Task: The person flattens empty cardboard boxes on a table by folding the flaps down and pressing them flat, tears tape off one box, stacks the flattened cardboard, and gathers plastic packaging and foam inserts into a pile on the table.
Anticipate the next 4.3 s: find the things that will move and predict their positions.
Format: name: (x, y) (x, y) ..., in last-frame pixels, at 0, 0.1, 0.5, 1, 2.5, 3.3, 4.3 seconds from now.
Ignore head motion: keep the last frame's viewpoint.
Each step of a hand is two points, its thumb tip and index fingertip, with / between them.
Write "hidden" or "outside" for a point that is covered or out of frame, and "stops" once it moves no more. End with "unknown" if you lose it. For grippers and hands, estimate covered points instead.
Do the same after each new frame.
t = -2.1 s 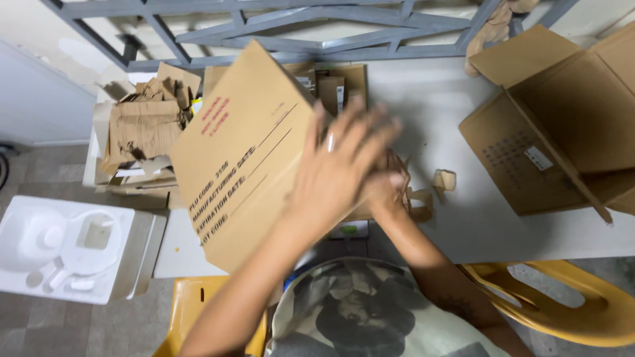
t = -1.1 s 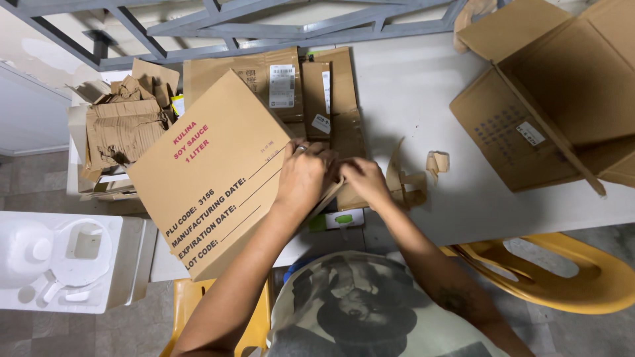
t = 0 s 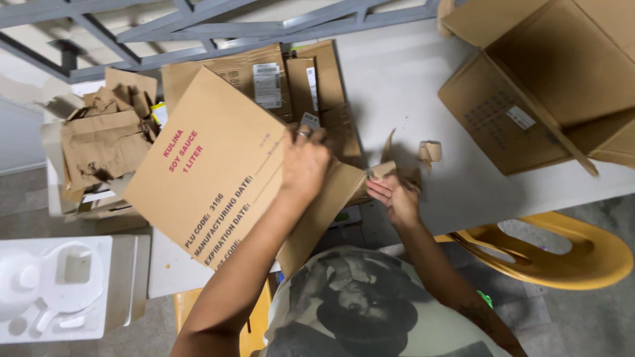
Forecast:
Kulina soy sauce cardboard box: (220, 174) (231, 172) (214, 166) (230, 165) (265, 104) (272, 138) (321, 137)
left hand: (324, 156)/(327, 149) (345, 177)/(350, 164) (323, 181)/(327, 170) (319, 220)/(318, 213) (375, 168)/(358, 158) (348, 206)/(337, 194) (362, 218)/(363, 199)
right hand: (388, 178)/(382, 180) (385, 174)/(376, 176) (380, 178)/(377, 178) (372, 167)/(364, 159) (370, 187)/(368, 188) (320, 200)/(326, 163) (357, 192)/(392, 158)

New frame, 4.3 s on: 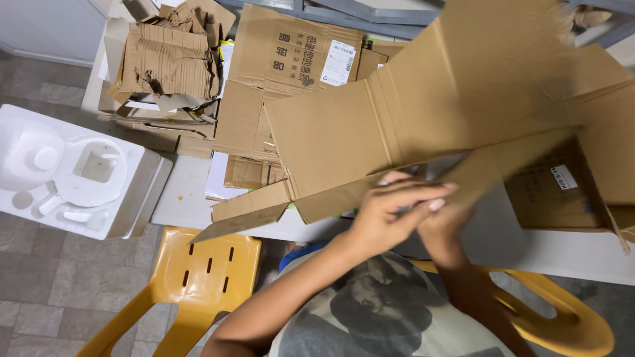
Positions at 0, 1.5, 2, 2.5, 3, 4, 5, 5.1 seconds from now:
Kulina soy sauce cardboard box: (417, 119) (378, 149) (306, 146) (297, 149) (285, 164) (498, 41) (322, 124) (334, 129)
left hand: (438, 206)/(446, 189) (403, 232)/(408, 197) (396, 232)/(392, 204) (386, 218)/(380, 203) (390, 225)/(385, 217) (262, 188)/(285, 167) (238, 180)/(241, 176) (248, 184)/(251, 177)
right hand: (423, 184)/(471, 163) (446, 223)/(451, 183) (299, 231)/(296, 208) (396, 142)/(426, 127) (381, 168)/(379, 166) (538, 126)/(562, 91) (388, 163)/(393, 167) (397, 165)/(388, 169)

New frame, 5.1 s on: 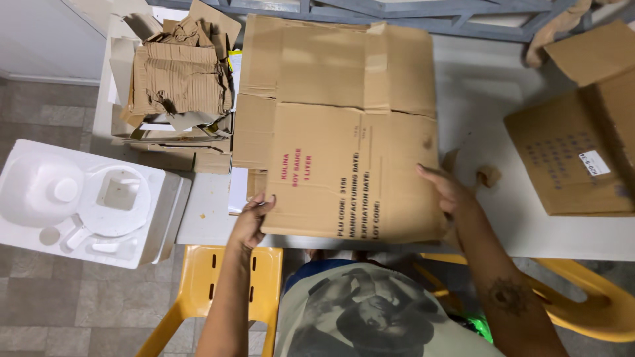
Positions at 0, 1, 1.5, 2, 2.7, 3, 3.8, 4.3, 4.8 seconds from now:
Kulina soy sauce cardboard box: (354, 137) (492, 183) (552, 190) (501, 154) (336, 128) (336, 125) (431, 148) (432, 164) (430, 154)
flattened cardboard bundle with shipping labels: (258, 94) (258, 94) (317, 96) (307, 97) (246, 120) (246, 120) (291, 121) (284, 100) (243, 103)
green and white flattened carton: (325, 208) (325, 208) (325, 208) (290, 207) (367, 95) (401, 44) stops
left hand: (272, 199)/(273, 191) (324, 184)/(317, 195) (322, 169)/(321, 179) (327, 172)/(337, 170) (319, 198)/(323, 192) (315, 199)/(311, 199) (310, 177)/(291, 200) (304, 143)/(286, 139) (256, 174)/(235, 167)
right hand: (420, 168)/(409, 172) (545, 235)/(552, 230) (614, 240)/(618, 239) (590, 228)/(590, 221) (394, 157)/(394, 157) (412, 150)/(403, 157) (499, 173)/(476, 182) (503, 189)/(483, 193) (482, 191)/(471, 186)

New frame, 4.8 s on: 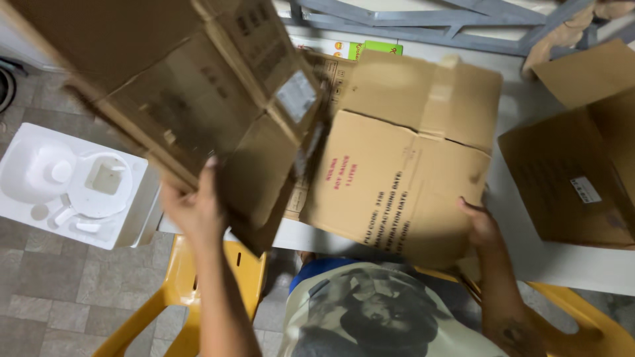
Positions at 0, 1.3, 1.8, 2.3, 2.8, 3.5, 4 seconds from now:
Kulina soy sauce cardboard box: (407, 159) (289, 203) (288, 208) (289, 200) (286, 209) stops
flattened cardboard bundle with shipping labels: (198, 94) (317, 120) (312, 121) (305, 115) stops
long brown tape strip: (440, 200) (440, 200) (440, 200) (440, 200) (440, 200) (451, 231) (478, 312)
small crumpled brown tape: (477, 188) (477, 188) (477, 188) (477, 188) (477, 188) (448, 249) (487, 320)
left hand: (209, 163)/(189, 155) (321, 189)/(325, 201) (303, 217)/(304, 217) (312, 199)/(314, 211) (375, 226)/(366, 232) (435, 221)/(438, 224) (486, 292)/(481, 292)
right hand: (461, 200)/(452, 195) (375, 158)/(373, 158) (360, 164)/(366, 159) (356, 151)/(379, 141) (508, 204)/(520, 202) (443, 226)/(455, 204) (505, 314)/(513, 308)

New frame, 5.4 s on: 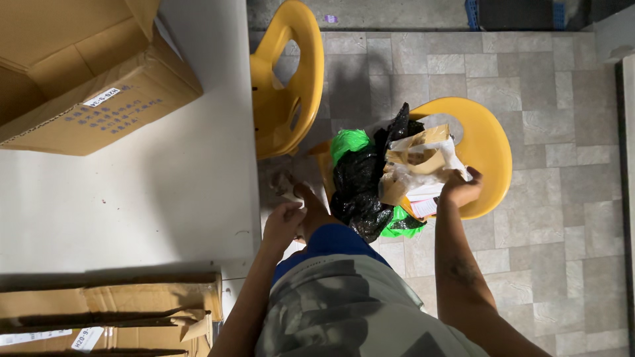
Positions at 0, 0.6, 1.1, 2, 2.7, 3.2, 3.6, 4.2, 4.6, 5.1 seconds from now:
cardboard box with blue Chinese print: (84, 74) (84, 74) (84, 74) (30, 154) (38, 148) (26, 174) outside outside outside outside
white plastic packaging: (429, 171) (421, 170) (402, 176) hidden hidden hidden hidden hidden hidden hidden
left hand: (304, 211)/(301, 206) (301, 213)/(298, 209) (272, 204)/(257, 202) (40, 279)/(87, 262) (53, 336)/(26, 334) (46, 321)/outside outside (36, 327)/outside (142, 271)/(78, 277) (29, 303)/(13, 290)
right hand: (458, 172)/(470, 167) (450, 165)/(453, 171) (407, 151)/(411, 152) (105, 314)/(78, 317) (121, 139)/(87, 117) (129, 108)/(125, 107) (82, 91)/(53, 70) (39, 81)/(37, 47) outside outside

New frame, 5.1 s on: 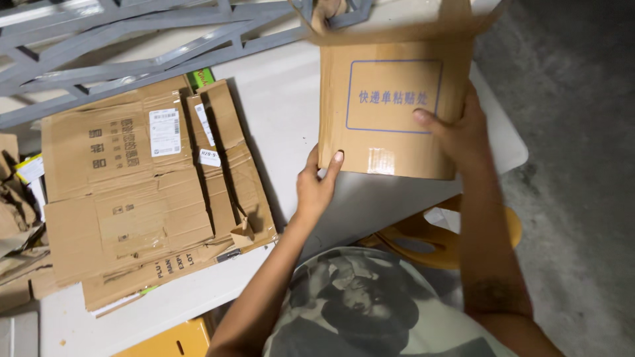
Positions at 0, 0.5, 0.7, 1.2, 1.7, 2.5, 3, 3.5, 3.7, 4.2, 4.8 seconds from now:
cardboard box with blue Chinese print: (395, 94) (363, 111) (362, 115) (362, 117) (362, 121) (367, 121) (365, 122) (365, 121) (362, 121) (356, 123) (354, 115)
left hand: (340, 157)/(323, 143) (334, 168)/(281, 134) (335, 181)/(279, 120) (332, 181)/(284, 105) (326, 196)/(294, 104) (327, 196)/(315, 107) (321, 195)/(312, 113) (331, 198)/(310, 116) (339, 201)/(311, 121) (346, 199)/(360, 129) (359, 183)/(365, 141)
right hand: (417, 115)/(448, 73) (384, 173)/(411, 109) (375, 179)/(420, 106) (369, 183)/(416, 111) (378, 203)/(406, 115) (365, 195)/(356, 185) (364, 192)/(361, 181) (366, 191)/(364, 178) (391, 178)/(384, 162) (362, 192)/(377, 194) (378, 182)/(384, 179)

